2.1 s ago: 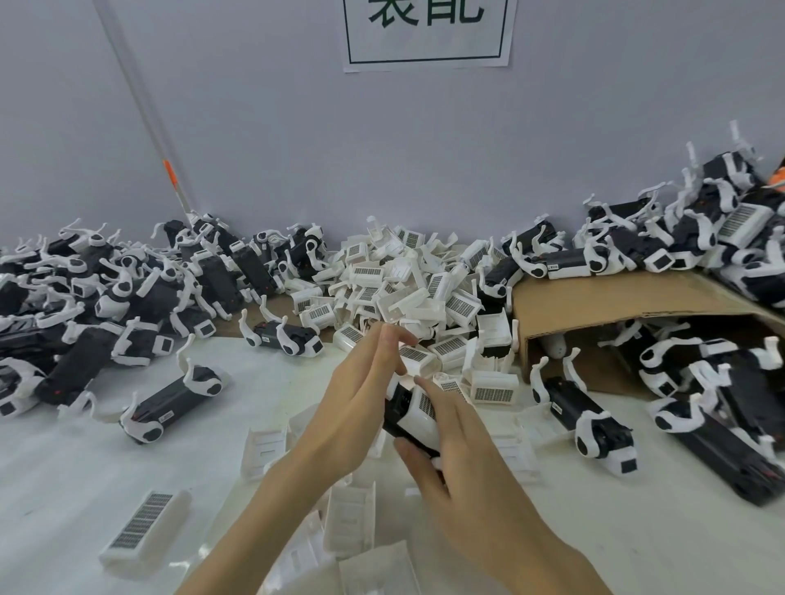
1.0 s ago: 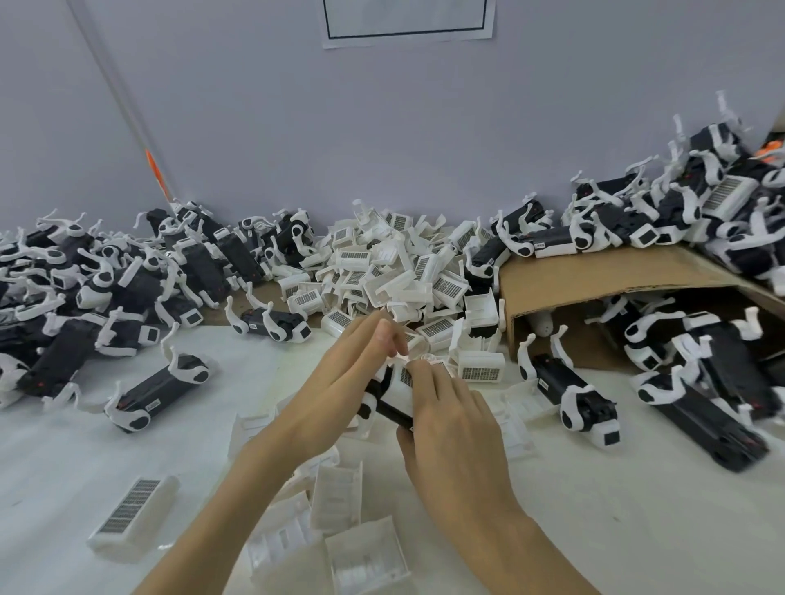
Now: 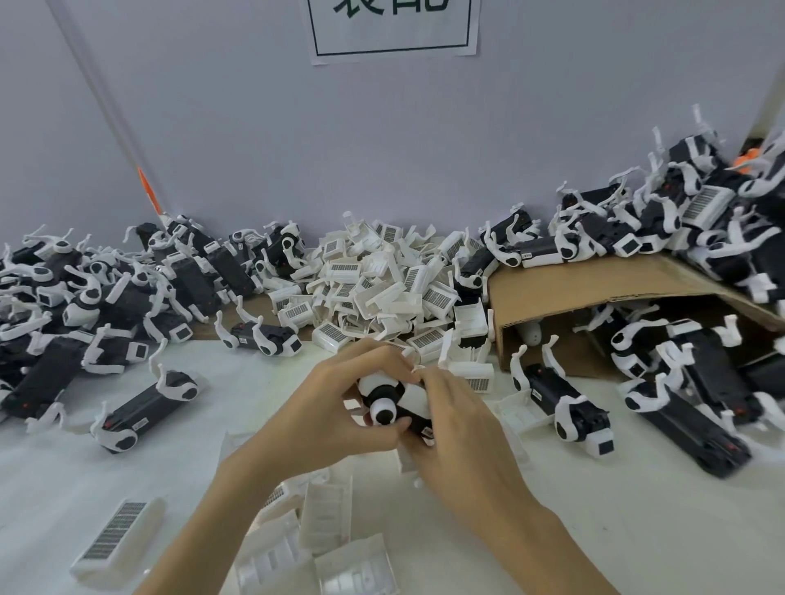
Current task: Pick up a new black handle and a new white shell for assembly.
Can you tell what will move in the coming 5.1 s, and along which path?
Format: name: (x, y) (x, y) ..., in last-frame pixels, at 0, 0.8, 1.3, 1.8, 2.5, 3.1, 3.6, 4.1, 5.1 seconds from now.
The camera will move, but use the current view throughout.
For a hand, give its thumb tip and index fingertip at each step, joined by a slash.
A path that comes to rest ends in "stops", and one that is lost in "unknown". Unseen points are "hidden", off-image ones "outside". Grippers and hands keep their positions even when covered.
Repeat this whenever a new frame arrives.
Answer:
black handle with white legs: (405, 411) (406, 410) (402, 404) (395, 405) (401, 404) (399, 398) (407, 399) (388, 403) (407, 406)
white shell with barcode: (416, 399) (415, 391) (411, 390) (407, 391) (414, 382) (411, 381) (420, 381) (407, 385) (416, 385)
left hand: (400, 424)/(412, 386) (408, 432)/(424, 367) (411, 424)/(407, 372) (399, 426)/(399, 362) (393, 417)/(388, 361) (394, 402)/(391, 355) (403, 404)/(392, 352) (393, 401)/(383, 359) (398, 372)/(390, 356)
right hand: (401, 429)/(407, 389) (410, 433)/(406, 371) (404, 434)/(406, 374) (399, 428)/(401, 375) (431, 382)/(406, 373) (394, 430)/(400, 367) (394, 417)/(411, 366) (408, 399)/(398, 376) (392, 422)/(402, 368)

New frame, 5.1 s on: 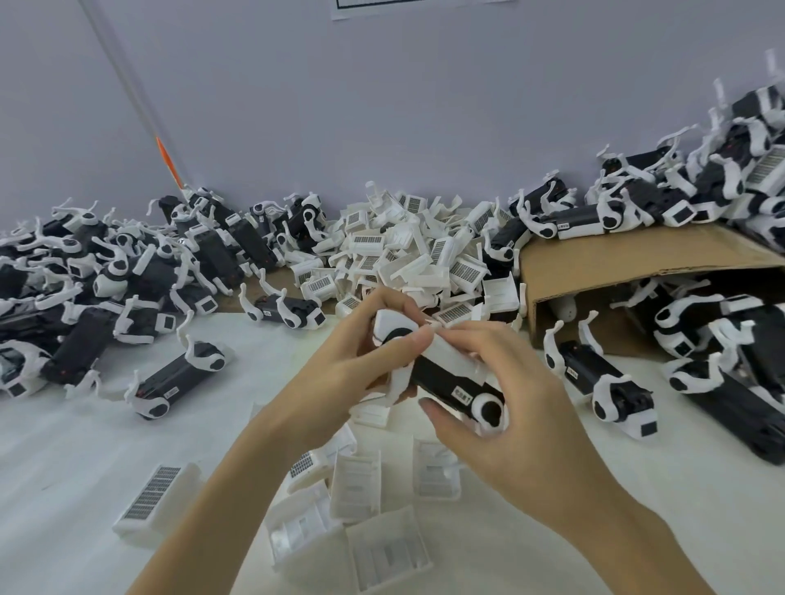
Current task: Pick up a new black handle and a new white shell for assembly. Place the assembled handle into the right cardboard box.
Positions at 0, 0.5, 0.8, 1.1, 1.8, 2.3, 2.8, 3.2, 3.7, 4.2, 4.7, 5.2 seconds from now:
black handle with white legs: (442, 380) (448, 375) (447, 374) (429, 383) (444, 359) (446, 366) (433, 383) (413, 375) (707, 27) hidden hidden hidden
white shell with barcode: (451, 359) (459, 357) (458, 358) (441, 365) (448, 366) (453, 378) (436, 387) (419, 368) hidden hidden hidden hidden
black handle with white legs: (178, 378) (178, 378) (178, 378) (178, 378) (178, 378) (178, 378) (178, 378) (178, 378) (178, 378) (186, 367) (385, 364) (448, 357)
left hand: (432, 345)/(423, 329) (438, 328)/(426, 332) (444, 333)/(429, 334) (412, 358)/(419, 333) (435, 368)/(428, 326) (445, 359)/(433, 344) (439, 337)/(431, 321) (406, 305)/(400, 331) (327, 285)/(321, 289) (241, 366)/(251, 342) (437, 365)/(458, 358) (444, 343)/(429, 285)
right hand: (426, 396)/(436, 341) (432, 389)/(441, 340) (437, 392)/(440, 328) (470, 360)/(430, 380) (444, 373)/(442, 343) (433, 392)/(452, 330) (455, 372)/(451, 322) (402, 414)/(418, 336) (655, 35)/(591, 133) (471, 348)/(448, 355) (427, 410)/(419, 338) (482, 327)/(460, 336)

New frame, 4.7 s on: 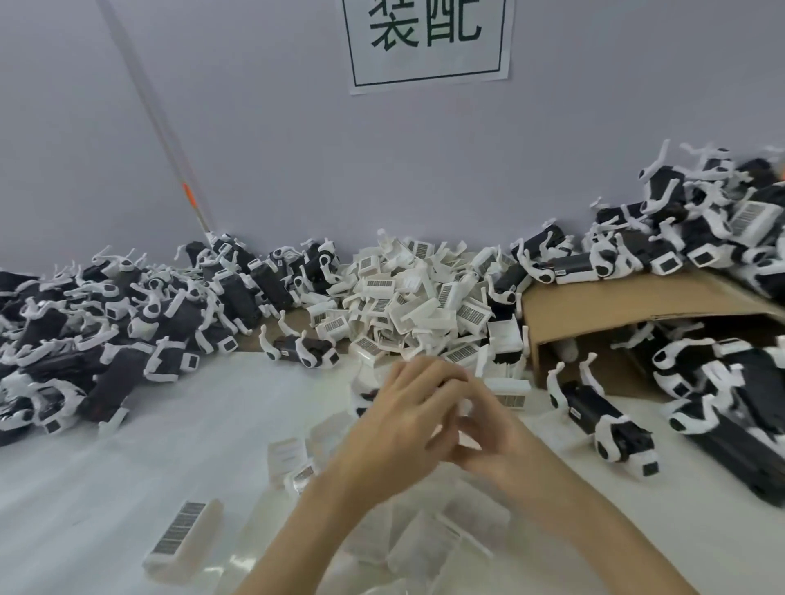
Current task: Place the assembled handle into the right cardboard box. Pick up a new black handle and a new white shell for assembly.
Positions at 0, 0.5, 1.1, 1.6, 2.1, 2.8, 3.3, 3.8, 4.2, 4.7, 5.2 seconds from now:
black handle with white legs: (399, 405) (456, 399) (449, 386) (435, 387) (425, 407) (441, 409) (463, 379) (450, 395) (437, 387) (465, 406) (401, 407)
left hand: (445, 405)/(464, 398) (451, 385)/(437, 332) (387, 325)/(422, 349) (406, 364)/(418, 356) (404, 348)/(415, 391) (433, 394)/(441, 380) (414, 364)/(434, 363) (429, 364)/(424, 348) (423, 364)/(419, 357) (426, 355)/(442, 368) (351, 336)/(383, 374)
right hand: (437, 448)/(428, 379) (486, 370)/(466, 377) (464, 383)/(469, 348) (482, 367)/(456, 355) (440, 420)/(448, 361) (477, 388)/(484, 359) (438, 409)/(473, 370) (460, 433)/(435, 387) (453, 415)/(450, 367) (449, 426)/(449, 378) (423, 444)/(434, 380)

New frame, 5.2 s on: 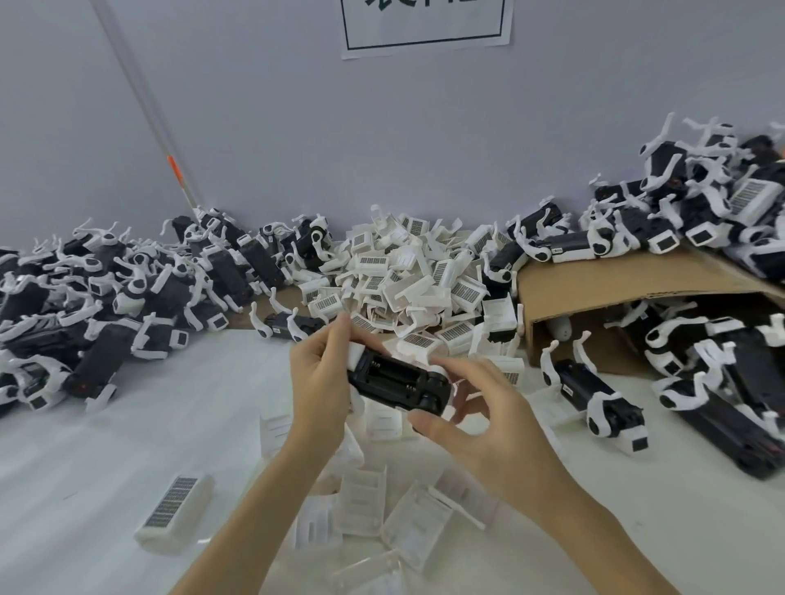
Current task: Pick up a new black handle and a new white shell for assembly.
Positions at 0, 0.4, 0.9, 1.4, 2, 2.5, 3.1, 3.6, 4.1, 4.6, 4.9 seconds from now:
black handle with white legs: (396, 382) (411, 379) (394, 374) (327, 334) (366, 356) (407, 386) (426, 403) (423, 402) (449, 385) stops
white shell with barcode: (465, 494) (465, 494) (465, 494) (418, 421) (456, 374) (496, 384) (450, 377) (427, 384) (455, 369) stops
left hand: (345, 312)/(377, 351) (377, 307)/(400, 328) (354, 303)/(379, 338) (285, 311)/(311, 322) (315, 308)/(352, 334) (362, 320)/(387, 357) (388, 323)/(397, 361) (380, 325)/(397, 369) (451, 389)/(448, 351) (449, 382)/(446, 349) (439, 376)/(444, 335)
right hand: (417, 420)/(429, 357) (441, 384)/(450, 354) (430, 391)/(437, 368) (412, 438)/(401, 426) (470, 357)/(453, 353) (475, 357)/(488, 372) (449, 373)/(456, 362) (410, 423)/(421, 370) (440, 404)/(456, 355) (440, 396)/(458, 340) (482, 351)/(440, 365)

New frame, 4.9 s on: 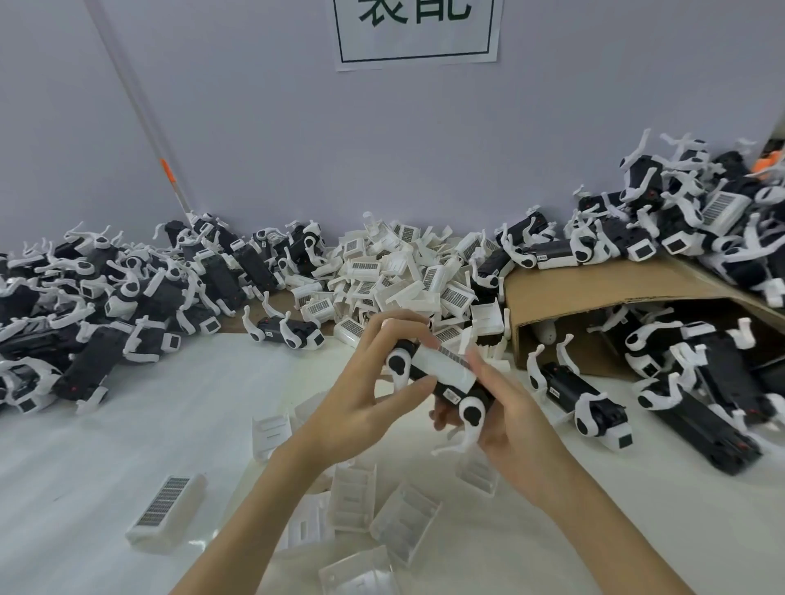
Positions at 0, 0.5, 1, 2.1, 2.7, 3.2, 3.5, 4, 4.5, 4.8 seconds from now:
black handle with white legs: (439, 380) (419, 370) (421, 376) (428, 378) (439, 377) (415, 366) (393, 389) (494, 248) outside hidden
white shell with barcode: (444, 366) (420, 380) (420, 387) (438, 368) (447, 366) (420, 352) (390, 381) (498, 235) hidden hidden
left hand: (428, 376)/(432, 337) (410, 370)/(406, 341) (416, 353)/(411, 347) (418, 344)/(418, 340) (414, 338)/(421, 356) (392, 321)/(405, 342) (339, 303)/(377, 349) (295, 297)/(350, 319) (326, 314)/(353, 345) (348, 340)/(350, 342)
right hand: (468, 352)/(429, 366) (420, 397)/(446, 327) (432, 382)/(443, 331) (445, 373)/(440, 345) (440, 402)/(455, 331) (423, 389)/(431, 352) (383, 438)/(415, 362) (503, 263)/(511, 263) (492, 320)/(474, 325) (444, 379)/(432, 377)

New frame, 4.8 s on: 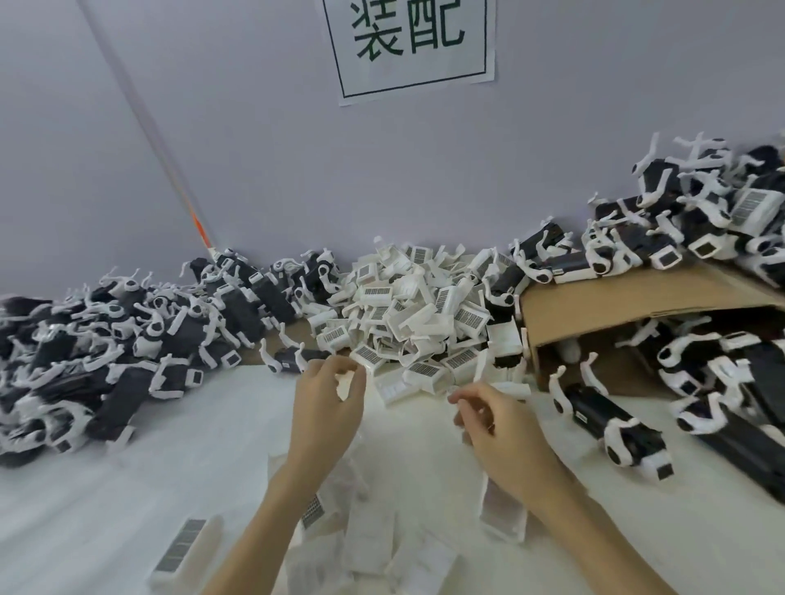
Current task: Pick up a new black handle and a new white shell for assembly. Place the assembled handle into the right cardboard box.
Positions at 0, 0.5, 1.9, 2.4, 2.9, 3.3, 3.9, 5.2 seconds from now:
black handle with white legs: (298, 359) (307, 339) (439, 400) (429, 394) (432, 409) (417, 400) (410, 448) (403, 411)
left hand: (360, 370)/(362, 371) (338, 372)/(319, 359) (421, 388)/(406, 361) (418, 413)/(413, 371) (394, 369)/(409, 375) (381, 355)/(394, 354) (393, 384)/(419, 390) (383, 349)/(405, 383)
right hand: (460, 406)/(447, 405) (461, 406)/(447, 413) (456, 379)/(445, 387) (480, 372)/(451, 361) (465, 417)/(448, 375) (439, 405)/(463, 345) (405, 462)/(409, 408) (422, 432)/(440, 367)

